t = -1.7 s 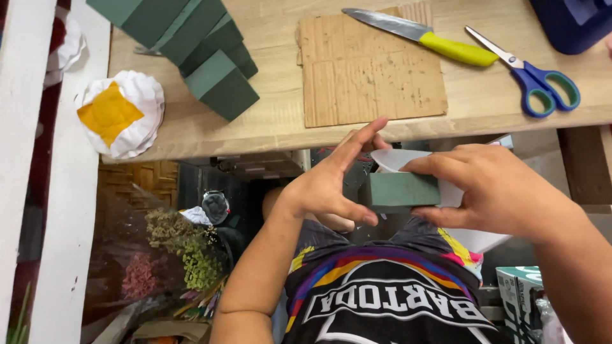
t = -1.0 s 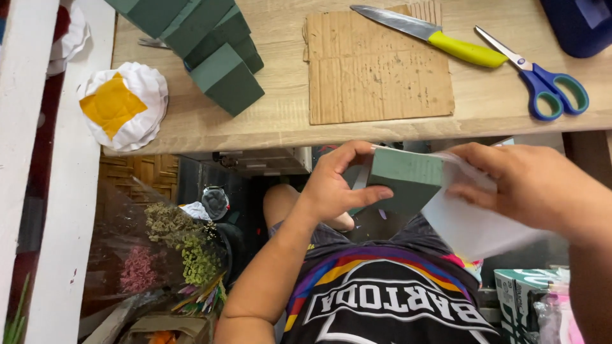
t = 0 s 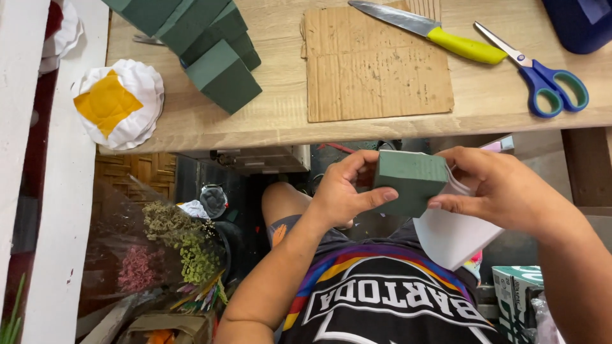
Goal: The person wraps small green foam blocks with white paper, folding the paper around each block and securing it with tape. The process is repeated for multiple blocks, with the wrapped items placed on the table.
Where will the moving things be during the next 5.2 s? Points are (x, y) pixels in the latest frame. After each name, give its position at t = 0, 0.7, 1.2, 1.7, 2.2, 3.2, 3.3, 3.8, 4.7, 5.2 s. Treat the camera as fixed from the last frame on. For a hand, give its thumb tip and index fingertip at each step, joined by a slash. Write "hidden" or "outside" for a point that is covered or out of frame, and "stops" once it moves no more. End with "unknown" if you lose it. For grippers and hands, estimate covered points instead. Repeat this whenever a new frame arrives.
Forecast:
green foam block: (409, 183) (410, 185) (411, 185) (411, 183) (395, 177) (359, 118) (365, 119) (377, 120) (376, 115) (376, 160)
white wrapping paper: (453, 222) (449, 220) (451, 222) (458, 223) (465, 208) (410, 175) (409, 185) (397, 187) (415, 167) (402, 179)
left hand: (394, 194)/(389, 165) (394, 194)/(390, 170) (395, 192)/(392, 170) (396, 194)/(391, 167) (380, 193)/(377, 161) (354, 133)/(336, 109) (359, 134)/(339, 110) (374, 140)/(355, 117) (369, 149)/(368, 146) (389, 179)/(405, 119)
right hand: (435, 208)/(435, 167) (437, 208)/(435, 170) (437, 209)/(437, 171) (439, 208)/(443, 168) (458, 190)/(463, 178) (437, 205)/(452, 200) (428, 211)/(441, 206) (415, 206)/(424, 201) (397, 211)/(418, 134) (412, 177)/(393, 146)

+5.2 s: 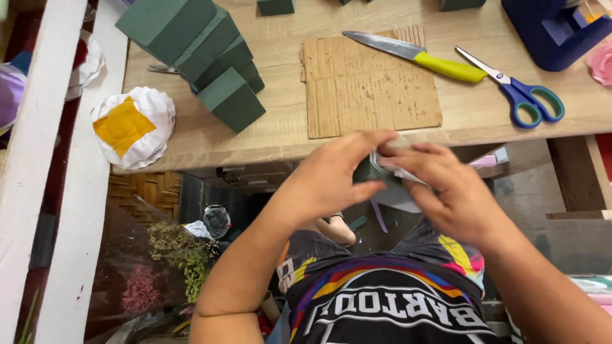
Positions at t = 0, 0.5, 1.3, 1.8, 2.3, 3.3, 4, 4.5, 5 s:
green foam block: (371, 170) (385, 169) (400, 179) (413, 196) (414, 193) (406, 168) (380, 183) (381, 167) (385, 153)
white wrapping paper: (396, 187) (400, 175) (419, 180) (431, 194) (433, 192) (416, 171) (396, 184) (397, 167) (400, 150)
left hand: (384, 188)/(395, 133) (385, 172)/(391, 152) (380, 157)/(385, 149) (382, 173)/(390, 168) (375, 162)/(383, 171) (388, 175)/(386, 150) (363, 187)/(361, 165) (362, 171)/(359, 154) (368, 155)/(361, 144)
right hand: (405, 185)/(386, 158) (420, 174)/(399, 151) (437, 168)/(435, 151) (454, 170)/(443, 166) (467, 168)/(443, 165) (425, 186)/(414, 138) outside/(602, 6) (605, 30)/(611, 42) (498, 82)/(503, 83)

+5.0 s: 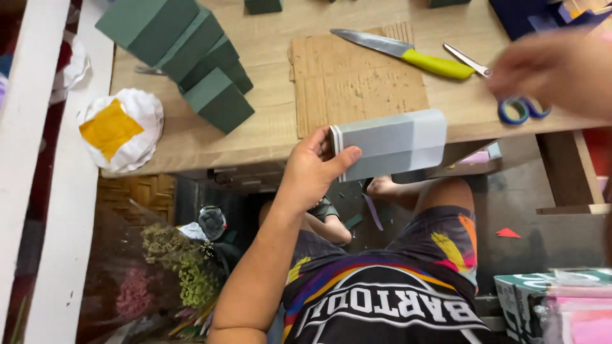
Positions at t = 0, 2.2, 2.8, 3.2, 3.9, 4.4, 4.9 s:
green foam block: (375, 149) (355, 159) (353, 151) (369, 135) (355, 131) (356, 129) (370, 135)
white wrapping paper: (390, 145) (370, 156) (368, 147) (383, 131) (374, 114) (375, 111) (381, 129)
left hand: (358, 151)/(351, 140) (341, 165)/(330, 139) (335, 157)/(325, 132) (353, 142)/(341, 120) (350, 141)/(346, 116) (351, 141)/(347, 118) (358, 150)/(345, 118)

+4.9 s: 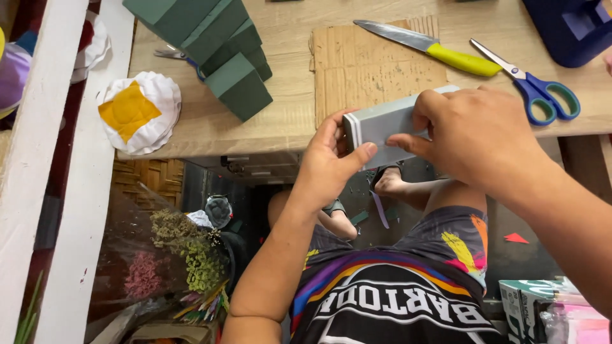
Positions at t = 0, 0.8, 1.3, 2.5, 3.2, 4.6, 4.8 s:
green foam block: (382, 132) (397, 105) (381, 82) (378, 92) stops
white wrapping paper: (394, 126) (404, 95) (383, 75) (379, 81) (379, 80) (383, 87) (382, 88)
left hand: (370, 146)/(358, 113) (371, 123)/(342, 72) (372, 98)/(349, 65) (371, 89)/(376, 75) (371, 77)/(369, 77) (376, 62)/(373, 62) (376, 64)/(373, 63)
right hand: (396, 138)/(433, 123) (402, 124)/(413, 78) (406, 88)/(423, 60) (393, 85)/(393, 74) (392, 74)/(399, 64) (387, 62)/(386, 57) (386, 62)/(386, 60)

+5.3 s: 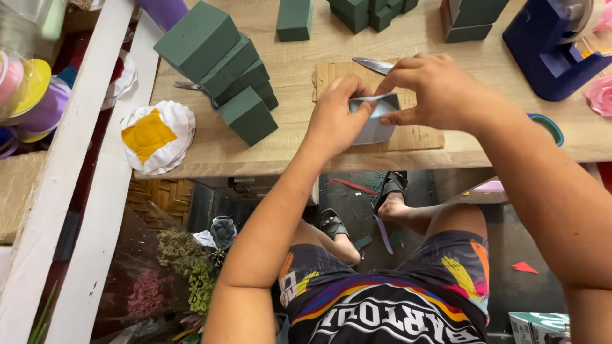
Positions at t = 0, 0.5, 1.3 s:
left hand: (369, 102)/(366, 101) (374, 127)/(370, 112) (369, 119)/(374, 115)
right hand: (386, 120)/(381, 96) (382, 115)/(383, 113) (580, 33)/(589, 17)

